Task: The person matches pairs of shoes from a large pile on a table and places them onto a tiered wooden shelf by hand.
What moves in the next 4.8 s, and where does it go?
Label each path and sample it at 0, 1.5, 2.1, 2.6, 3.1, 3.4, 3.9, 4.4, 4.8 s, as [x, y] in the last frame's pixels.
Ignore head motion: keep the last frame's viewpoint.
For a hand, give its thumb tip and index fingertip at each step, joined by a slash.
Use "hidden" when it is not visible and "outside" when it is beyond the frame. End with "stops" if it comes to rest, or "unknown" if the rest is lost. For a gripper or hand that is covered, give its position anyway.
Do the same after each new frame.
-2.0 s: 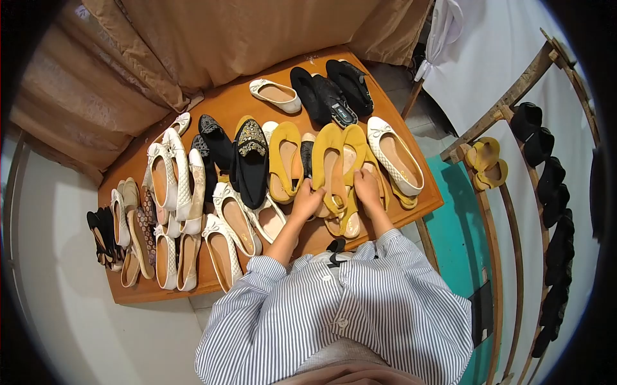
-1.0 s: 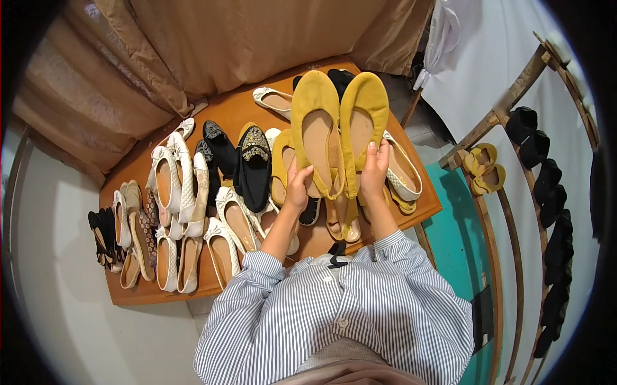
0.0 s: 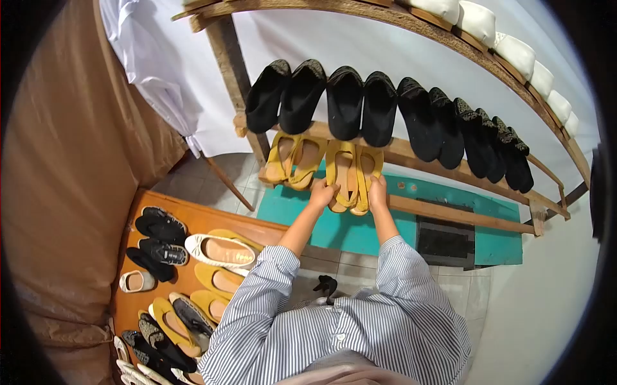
yellow slingback flat: [368, 176] [359, 166] stops
white quilted ballet flat: [221, 251] [221, 251] [198, 271] [163, 295] stops
yellow slingback flat: [220, 280] [220, 280] [220, 280] [220, 280] [220, 280] [224, 283] [236, 267] [341, 198] [389, 184]
yellow slingback flat: [231, 237] [231, 237] [231, 237] [240, 249] [239, 251] [237, 255] [258, 245] [369, 196] [405, 188]
left hand: [338, 183]/[340, 184] [278, 196]/[274, 185] [208, 312]/[205, 308] [165, 310]/[159, 305] [187, 297]/[178, 287] [226, 283]/[204, 287] [224, 260]/[214, 255] [334, 185]/[321, 178] [390, 154]/[383, 143]
right hand: [372, 175]/[370, 169] [300, 179]/[307, 159] [220, 269]/[217, 262] [243, 257]/[245, 238] [244, 260]/[248, 247] [242, 260]/[242, 250] [266, 253]/[267, 244] [374, 208]/[374, 202] [414, 184]/[419, 179]

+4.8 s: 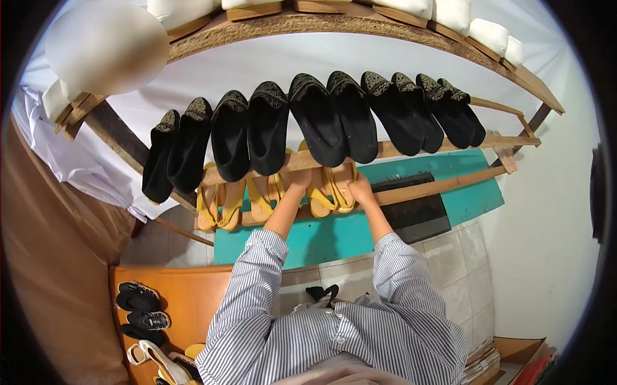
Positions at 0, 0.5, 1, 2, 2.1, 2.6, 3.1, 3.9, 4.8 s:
yellow slingback flat: [342, 186] [345, 188] [338, 174] stops
black espadrille mule: hidden hidden hidden [188, 373] [193, 375] [196, 358] [193, 345] [214, 314] [217, 322]
plain black flat: [137, 301] [137, 301] [137, 301] [137, 301] [137, 301] [137, 301] [137, 301] [137, 301] [125, 319]
left hand: [309, 161]/[299, 151] [322, 177]/[319, 168] [309, 215]/[299, 198] [186, 382]/[178, 379] outside/[180, 384] outside [166, 354]/[156, 351] [176, 327]/[159, 322] [179, 330]/[162, 327]
right hand: [348, 179]/[354, 172] [347, 181]/[351, 176] [326, 169]/[339, 156] [194, 374]/[190, 361] [193, 371]/[189, 358] [188, 351]/[187, 348] [188, 336]/[186, 332] [208, 301]/[208, 288] [143, 329]/[143, 324]

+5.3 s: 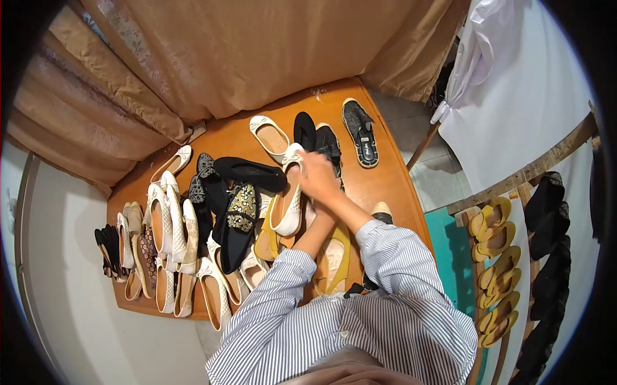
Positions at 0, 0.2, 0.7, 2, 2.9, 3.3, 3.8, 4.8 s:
black espadrille mule: [328, 149] [328, 160] [332, 160] hidden outside hidden hidden hidden
black espadrille mule: [361, 133] [359, 128] [355, 155] [400, 201] hidden hidden hidden hidden
right hand: [297, 169]/[300, 153] [359, 152]/[372, 139] [355, 181]/[364, 169] [387, 231]/[388, 218] outside unknown

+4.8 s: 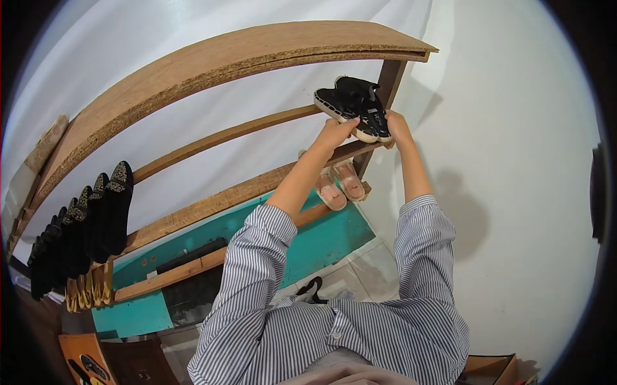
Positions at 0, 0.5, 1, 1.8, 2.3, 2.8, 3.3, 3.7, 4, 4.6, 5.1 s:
black espadrille mule: [344, 115] [344, 116] [348, 120] [344, 116] [345, 116] [305, 142] hidden hidden hidden hidden hidden
black espadrille mule: [367, 106] [368, 112] [369, 111] [370, 112] [371, 103] [318, 123] hidden hidden hidden hidden hidden
left hand: [361, 121]/[354, 128] [354, 135]/[352, 132] [356, 137]/[352, 136] [345, 129]/[348, 134] [343, 125]/[323, 122] [168, 254]/[147, 234] outside unknown
right hand: [386, 113]/[377, 117] [384, 115]/[376, 118] [389, 118]/[385, 117] [389, 121]/[384, 121] [382, 116]/[383, 110] [170, 236]/[160, 219] outside unknown

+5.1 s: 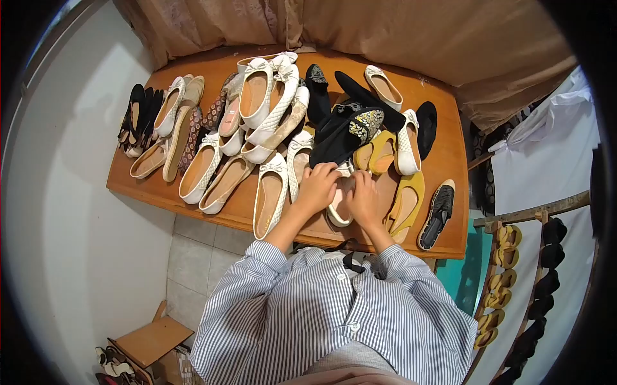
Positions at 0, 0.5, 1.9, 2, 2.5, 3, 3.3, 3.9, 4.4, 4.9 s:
black loafer with gold beading: [348, 136] [345, 134] hidden hidden hidden [298, 174] stops
cream lace-up sneaker: [340, 197] [340, 197] [328, 105] [323, 105] [313, 128] [412, 134] [499, 278] hidden hidden hidden
cream lace-up sneaker: hidden [365, 176] [380, 108] [367, 119] [356, 130] [452, 157] [510, 317] hidden hidden hidden
left hand: [333, 184]/[340, 172] [335, 170]/[337, 161] [322, 147]/[328, 128] [323, 141]/[318, 127] [306, 157]/[292, 140] [396, 174]/[387, 132] [465, 310]/[481, 267] unknown
right hand: [354, 189]/[355, 174] [369, 198]/[371, 189] [351, 191]/[361, 158] [345, 176]/[345, 164] [348, 190]/[356, 187] [410, 206]/[419, 210] [454, 331]/[458, 340] unknown

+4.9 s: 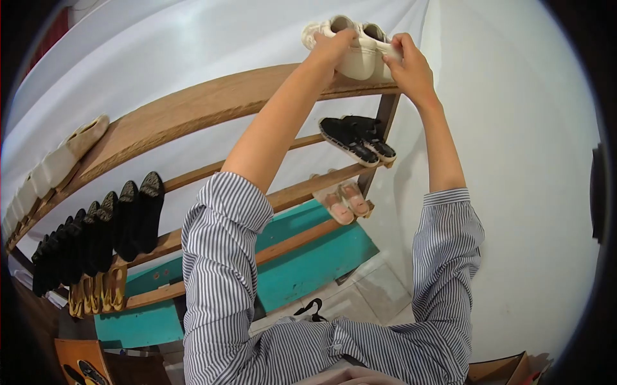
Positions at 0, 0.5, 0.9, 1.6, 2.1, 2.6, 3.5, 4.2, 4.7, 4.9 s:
cream lace-up sneaker: [343, 48] [374, 61] [378, 60] [381, 61] [381, 61] [366, 56] hidden hidden hidden hidden
cream lace-up sneaker: [380, 52] [405, 65] [408, 64] [411, 64] [410, 64] [412, 66] hidden hidden hidden hidden
left hand: [356, 31]/[321, 31] [378, 46]/[366, 54] [381, 47]/[364, 54] [377, 44]/[359, 53] [379, 45]/[355, 52] [327, 33]/[297, 38] unknown
right hand: [387, 56]/[394, 45] [407, 64]/[412, 57] [409, 64]/[414, 57] [410, 65]/[412, 55] [409, 65]/[409, 56] [362, 30]/[364, 11] unknown

